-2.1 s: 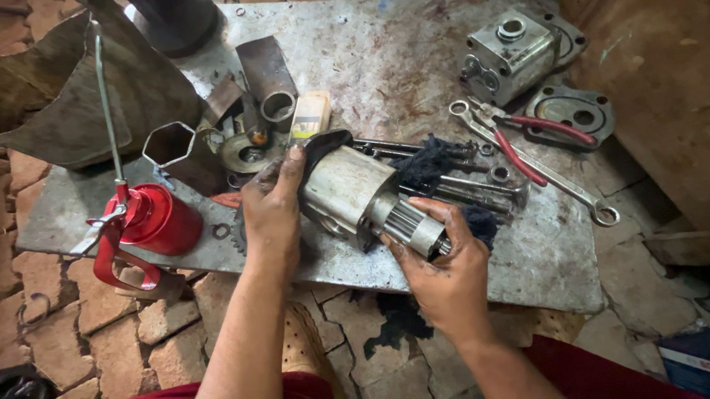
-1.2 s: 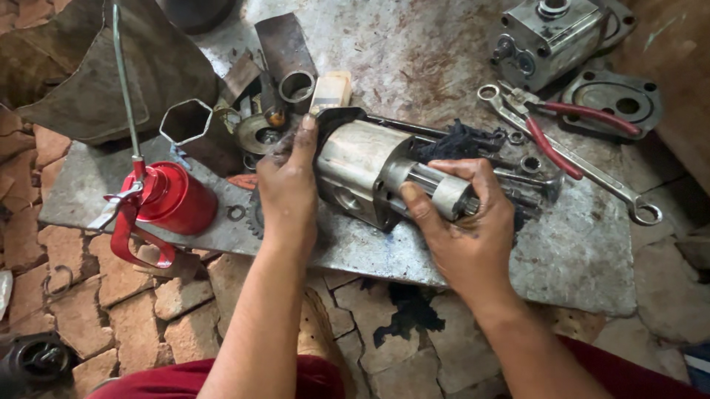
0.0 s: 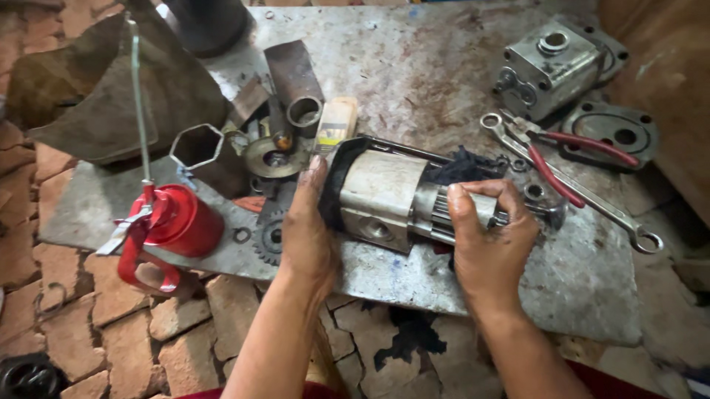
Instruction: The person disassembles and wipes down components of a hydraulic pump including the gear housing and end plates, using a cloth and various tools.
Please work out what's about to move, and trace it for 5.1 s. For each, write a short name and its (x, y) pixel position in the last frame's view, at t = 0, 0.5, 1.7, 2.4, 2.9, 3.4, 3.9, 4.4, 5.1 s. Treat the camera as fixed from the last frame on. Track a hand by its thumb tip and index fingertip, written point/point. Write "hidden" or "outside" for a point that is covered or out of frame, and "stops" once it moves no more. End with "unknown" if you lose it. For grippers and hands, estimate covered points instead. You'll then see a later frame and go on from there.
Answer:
silver pump housing with black flange: (375, 197) (371, 200) (365, 213) (356, 224) (349, 212) (355, 209) (345, 202) (373, 197) (385, 177)
steel gear shafts with bushing blocks: (455, 213) (455, 208) (451, 207) (411, 203) (322, 205) (330, 203) (376, 166) (472, 172) (462, 163)
left hand: (312, 165)/(340, 148) (317, 170)/(341, 155) (321, 204)/(356, 172) (287, 223)/(327, 185) (290, 219)/(317, 183) (299, 217)/(327, 187) (278, 218)/(312, 171) (287, 169)/(337, 134) (316, 125)/(353, 122)
right hand: (456, 189)/(459, 193) (454, 183)/(456, 191) (442, 171)/(446, 181) (291, 111)/(356, 117) (217, 126)/(297, 136) (232, 107)/(317, 134) (345, 174)/(386, 150) (455, 154)/(457, 148) (451, 137)/(445, 166)

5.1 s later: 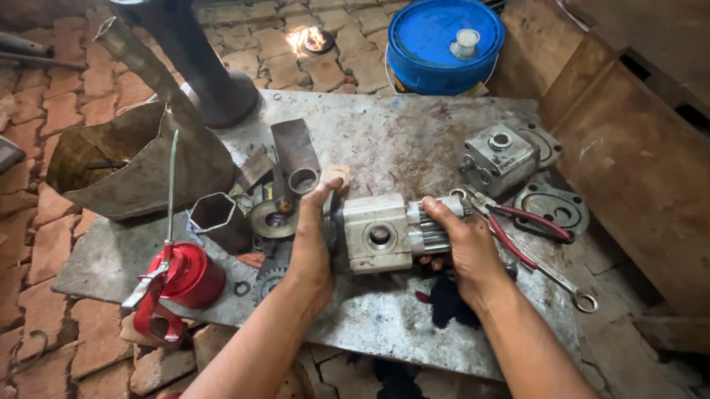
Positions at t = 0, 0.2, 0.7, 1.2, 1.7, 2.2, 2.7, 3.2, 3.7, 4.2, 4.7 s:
silver pump housing with black flange: (373, 234) (373, 232) (360, 227) (364, 221) (373, 216) (369, 217) (372, 227) (360, 225) (346, 222) (340, 224) (336, 222)
steel gear shafts with bushing blocks: (435, 225) (436, 219) (426, 213) (429, 209) (431, 210) (432, 210) (435, 223) (428, 224) (411, 228) (407, 228) (399, 241)
left hand: (318, 191)/(348, 187) (327, 197)/(335, 173) (317, 209)/(333, 201) (324, 194)/(338, 187) (327, 174)/(340, 160) (314, 180)/(338, 161) (353, 204)/(338, 172) (365, 220)/(345, 194) (343, 217)/(317, 176) (339, 218)/(305, 180) (334, 220)/(302, 170)
right hand: (426, 204)/(422, 227) (428, 195)/(423, 210) (414, 195)/(421, 191) (418, 190)/(424, 189) (424, 183)/(418, 191) (424, 187)/(424, 188) (428, 201)/(427, 197) (426, 204)/(424, 200) (399, 224)/(415, 205) (585, 165)/(515, 164) (502, 171)/(458, 182)

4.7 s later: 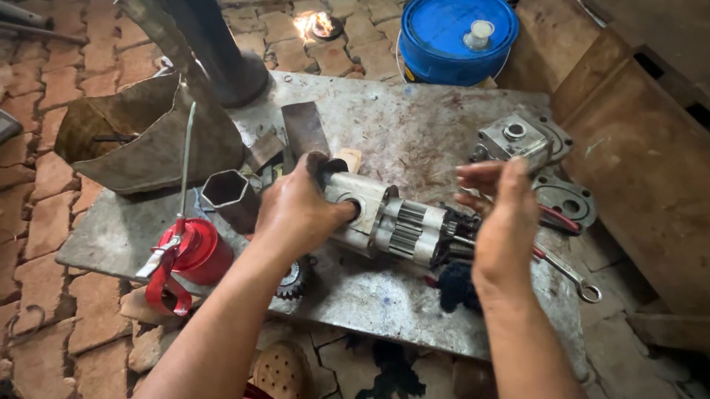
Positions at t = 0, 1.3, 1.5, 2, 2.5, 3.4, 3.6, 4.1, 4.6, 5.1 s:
silver pump housing with black flange: (353, 211) (344, 212) (347, 209) (341, 221) (350, 247) (366, 266) (360, 265) (354, 224) (363, 222) (353, 226)
steel gear shafts with bushing blocks: (414, 232) (408, 218) (410, 214) (401, 225) (404, 287) (405, 322) (401, 308) (388, 262) (390, 254) (391, 261)
left hand: (351, 208)/(321, 159) (346, 205)/(309, 169) (345, 205)/(305, 173) (341, 220)/(306, 175) (341, 272)/(309, 211) (352, 295)/(323, 233) (347, 292)/(317, 230) (330, 258)/(312, 200) (356, 179)/(345, 175) (337, 187)/(336, 192)
right hand: (521, 165)/(476, 175) (402, 206)/(396, 187) (408, 219)/(401, 192) (390, 255)/(410, 209) (395, 305)/(413, 270) (390, 337)/(390, 300) (395, 329)/(388, 290) (375, 286)/(401, 244) (379, 275)/(402, 242) (378, 281)/(407, 228)

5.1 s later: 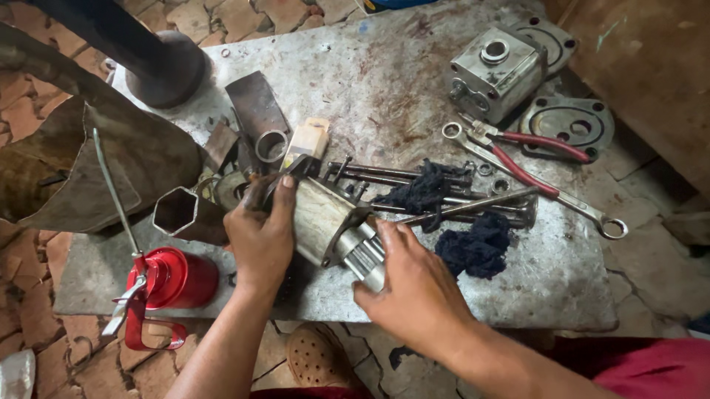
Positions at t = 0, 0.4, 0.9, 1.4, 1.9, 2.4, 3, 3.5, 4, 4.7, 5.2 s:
silver pump housing with black flange: (319, 218) (316, 219) (315, 220) (310, 218) (306, 218) (305, 220) (307, 216) (307, 212) (307, 208) (326, 203) (325, 201)
steel gear shafts with bushing blocks: (365, 256) (364, 258) (359, 260) (359, 257) (356, 262) (350, 267) (353, 256) (353, 249) (346, 238) (370, 220) (373, 211)
left hand: (286, 181)/(291, 183) (286, 181)/(292, 185) (281, 183)/(288, 183) (280, 181)/(286, 179) (276, 179)/(282, 177) (278, 177)/(283, 178) (279, 173)/(288, 174) (275, 173)/(284, 174) (267, 168)/(274, 174) (285, 164)/(283, 171) (284, 162)/(279, 170)
right hand: (353, 283)/(378, 211) (354, 286)/(368, 234) (344, 283)/(358, 241) (343, 277)/(355, 242) (356, 290)/(368, 241) (357, 302)/(369, 240) (362, 288)/(367, 238) (354, 272)/(364, 237) (324, 264)/(350, 217) (372, 202)/(371, 203) (371, 193)/(374, 198)

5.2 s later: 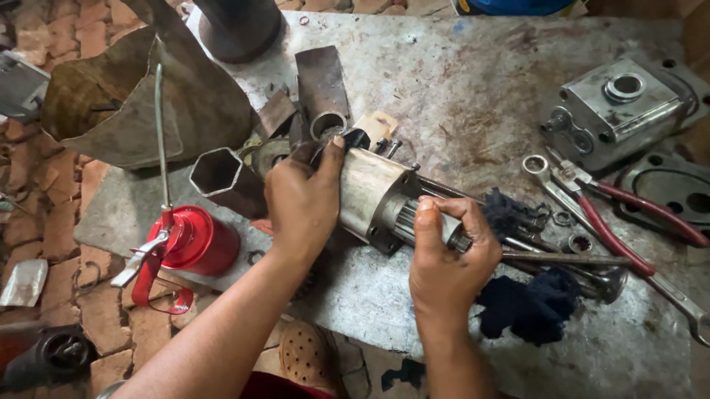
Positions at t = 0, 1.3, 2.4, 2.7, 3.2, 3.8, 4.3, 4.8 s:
silver pump housing with black flange: (371, 195) (351, 230) (354, 219) (357, 220) (358, 215) (346, 219) (347, 221) (351, 229)
steel gear shafts with bushing blocks: (425, 222) (425, 245) (417, 221) (414, 222) (412, 210) (386, 215) (384, 217) (391, 223)
left hand: (338, 141)/(329, 149) (325, 180)/(318, 171) (374, 276)/(361, 176) (382, 276)/(373, 173) (377, 272)/(363, 159) (363, 274)/(349, 168) (367, 279)/(345, 165) (372, 288)/(358, 170)
right hand: (428, 202)/(429, 207) (450, 207)/(431, 226) (438, 189)/(432, 200) (440, 187)/(431, 197) (436, 179)/(430, 197) (406, 180)/(407, 191) (413, 160)/(375, 152) (400, 180)/(379, 172)

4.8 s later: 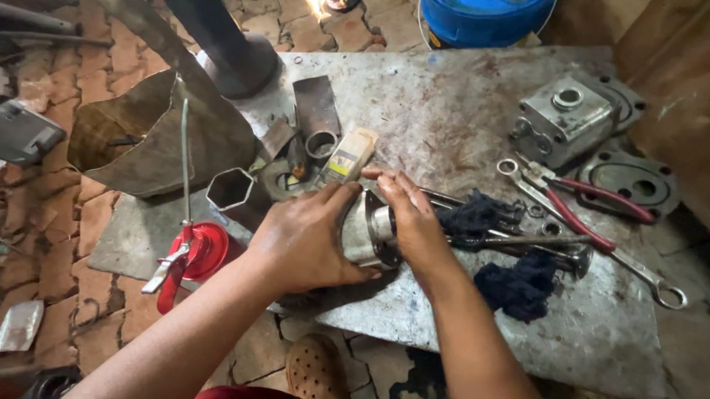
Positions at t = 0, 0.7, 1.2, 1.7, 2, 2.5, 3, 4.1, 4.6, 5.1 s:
silver pump housing with black flange: (351, 228) (355, 218) (364, 229) (369, 216) (362, 220) (372, 224) (364, 228) (369, 225) (366, 221) (367, 214)
left hand: (372, 279)/(353, 178) (374, 267)/(358, 170) (374, 275)/(367, 185) (376, 263)/(362, 173) (380, 262)/(358, 184) (398, 194)/(356, 171) (376, 185)/(348, 175) (368, 176)/(345, 177) (367, 166)/(346, 174) (361, 149)/(340, 150)
right hand: (390, 185)/(371, 181) (389, 177)/(385, 183) (387, 156)/(357, 176) (440, 134)/(410, 148) (437, 128)/(406, 145) (364, 265)/(413, 221) (350, 275)/(406, 226) (358, 267)/(401, 239) (380, 255)/(401, 233) (489, 253)/(519, 222)

